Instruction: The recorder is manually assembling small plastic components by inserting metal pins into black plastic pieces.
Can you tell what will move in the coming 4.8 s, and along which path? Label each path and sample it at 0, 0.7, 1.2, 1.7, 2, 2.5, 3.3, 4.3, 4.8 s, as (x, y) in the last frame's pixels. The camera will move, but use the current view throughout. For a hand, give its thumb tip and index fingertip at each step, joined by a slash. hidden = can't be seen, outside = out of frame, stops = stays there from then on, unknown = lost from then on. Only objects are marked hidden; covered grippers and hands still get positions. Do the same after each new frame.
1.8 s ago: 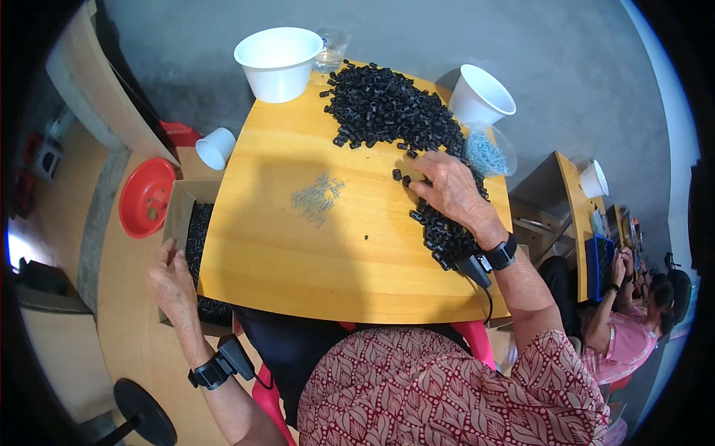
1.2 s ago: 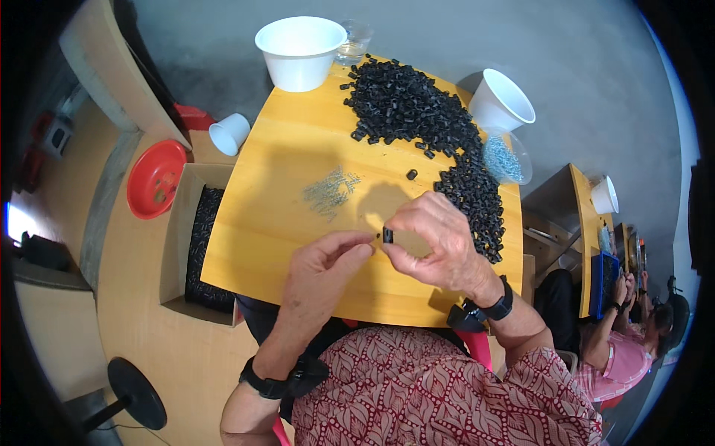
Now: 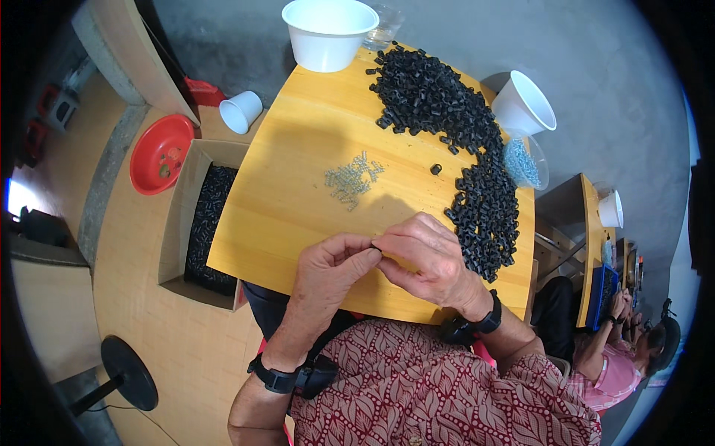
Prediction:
black plastic housing: (374, 245) (328, 218) (337, 221) (354, 229) (360, 232) (366, 236) (363, 238) (355, 242) (354, 240)
small metal pin: hidden hidden (376, 210) (373, 223) (370, 232) (374, 235) (368, 238) hidden hidden
left hand: (375, 253)/(378, 244) (331, 227)/(329, 217) (338, 230)/(336, 220) (352, 237)/(349, 227) (357, 242)/(354, 227) (361, 246)/(361, 231) (363, 246)/(359, 233) (359, 248)/(361, 237) (353, 248)/(353, 239)
right hand: (384, 261)/(381, 241) (368, 218)/(363, 207) (391, 217)/(389, 209) (387, 220)/(381, 212) (384, 235)/(379, 228) (385, 237)/(377, 233) (373, 240)/(372, 236) (376, 255)/(372, 236) (441, 190)/(443, 172)

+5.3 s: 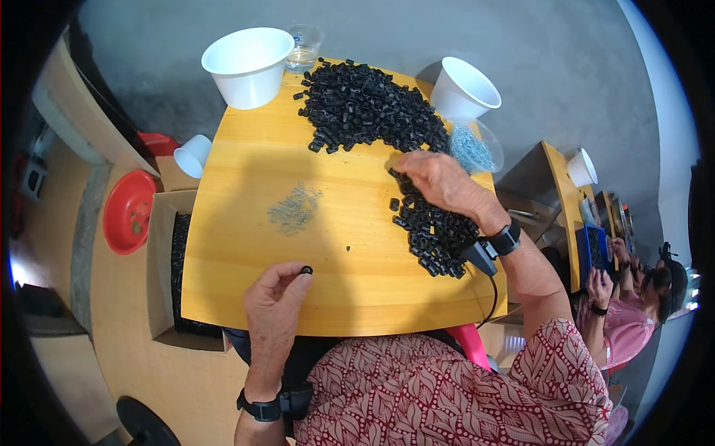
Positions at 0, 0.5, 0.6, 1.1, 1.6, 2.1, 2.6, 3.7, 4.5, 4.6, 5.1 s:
black plastic housing: (306, 270) (305, 270) (305, 270) (307, 268) (310, 268) (313, 270) (330, 269) (335, 271) stops
black plastic insert: hidden hidden hidden hidden hidden (406, 161) (337, 256) (339, 267) stops
left hand: (307, 277)/(305, 268) (305, 277)/(304, 269) (305, 277)/(304, 269) (305, 277)/(304, 268) (311, 276)/(310, 266) (311, 277)/(310, 267) (330, 277)/(328, 265) (337, 279)/(334, 264) stops
right hand: (418, 173)/(401, 161) (417, 157)/(409, 150) (414, 158)/(410, 154) (409, 169)/(407, 165) (411, 160)/(409, 156) (404, 168)/(403, 159) (345, 261)/(338, 251) (346, 275)/(340, 266) stops

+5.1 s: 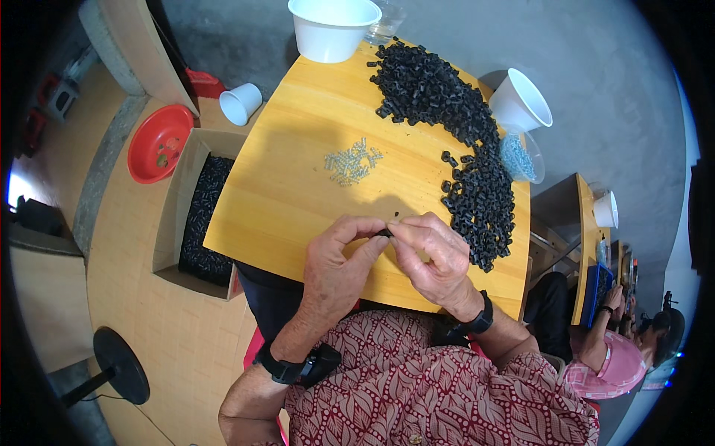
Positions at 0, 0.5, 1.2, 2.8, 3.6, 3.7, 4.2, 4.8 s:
left hand: (380, 241)/(380, 230) (377, 234)/(378, 225) (378, 233)/(381, 224) (374, 236)/(376, 230) (379, 244)/(380, 242) (381, 246)/(381, 244) (381, 243)/(384, 245) (380, 246)/(380, 240)
right hand: (397, 239)/(394, 225) (387, 243)/(391, 210) (388, 238)/(397, 212) (381, 240)/(389, 224) (383, 253)/(397, 238) stops

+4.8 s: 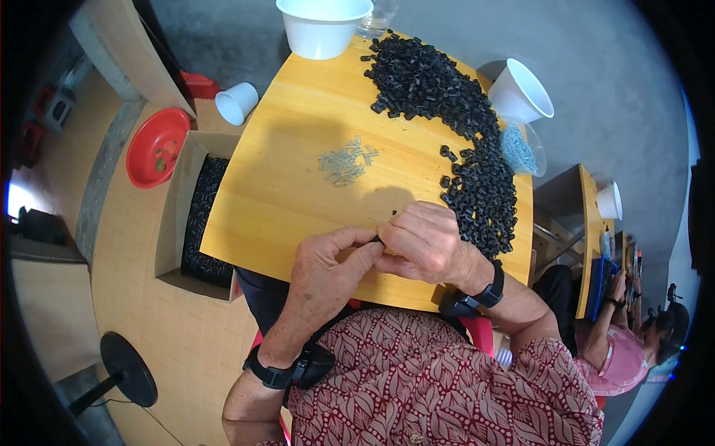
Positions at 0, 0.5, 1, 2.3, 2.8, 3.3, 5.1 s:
black plastic housing: (377, 239) (364, 229) (162, 217) hidden hidden hidden hidden
left hand: (376, 247)/(377, 240) (364, 233)/(366, 215) (141, 213)/(129, 195) (666, 207)/(536, 29) unknown
right hand: (381, 255)/(394, 242) (368, 243)/(380, 228) (390, 231)/(388, 218) (398, 309)/(389, 293) (403, 308)/(390, 289) (403, 304)/(390, 284) (377, 296)/(382, 283)

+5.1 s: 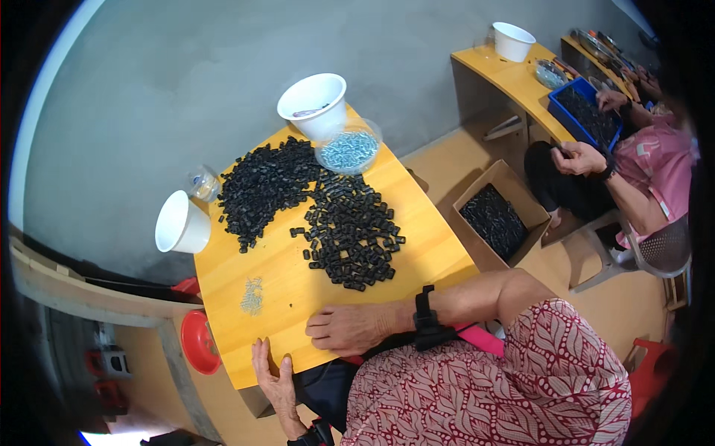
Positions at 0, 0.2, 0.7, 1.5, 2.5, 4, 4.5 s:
left hand: (288, 359)/(266, 342) (283, 359)/(262, 344) (281, 363)/(261, 348) (273, 365)/(254, 351) (288, 358)/(272, 342) (288, 350)/(274, 335) (283, 347)/(272, 334)
right hand: (335, 353)/(331, 343) (331, 353)/(327, 345) (333, 360)/(329, 348) (320, 362)/(314, 354) (338, 350)/(323, 342) (336, 333)/(324, 331) (335, 328)/(318, 325)

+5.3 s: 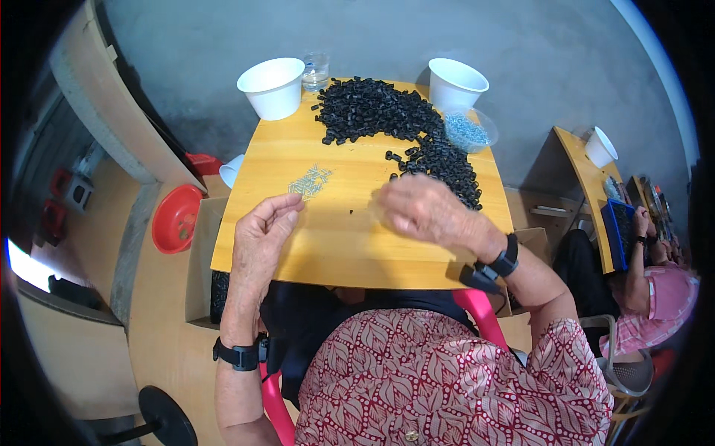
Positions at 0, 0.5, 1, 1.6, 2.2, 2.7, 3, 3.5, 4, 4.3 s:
handful of black plastic pieces: (338, 132) (336, 136) (352, 142) (375, 173) (388, 167) (387, 193) (394, 189) (392, 190) (388, 203) (403, 196)
left hand: (296, 215)/(300, 201) (310, 230)/(315, 222) (312, 234)/(317, 225) (309, 235)/(315, 228) stops
right hand: (391, 214)/(389, 207) (332, 137)/(331, 124) (337, 160)/(338, 143) (382, 178)/(373, 161) (370, 201)/(365, 171) (396, 213)/(391, 180) (419, 175)/(415, 153) (401, 184)/(392, 167) (384, 223)/(378, 182) (405, 199)/(401, 175)

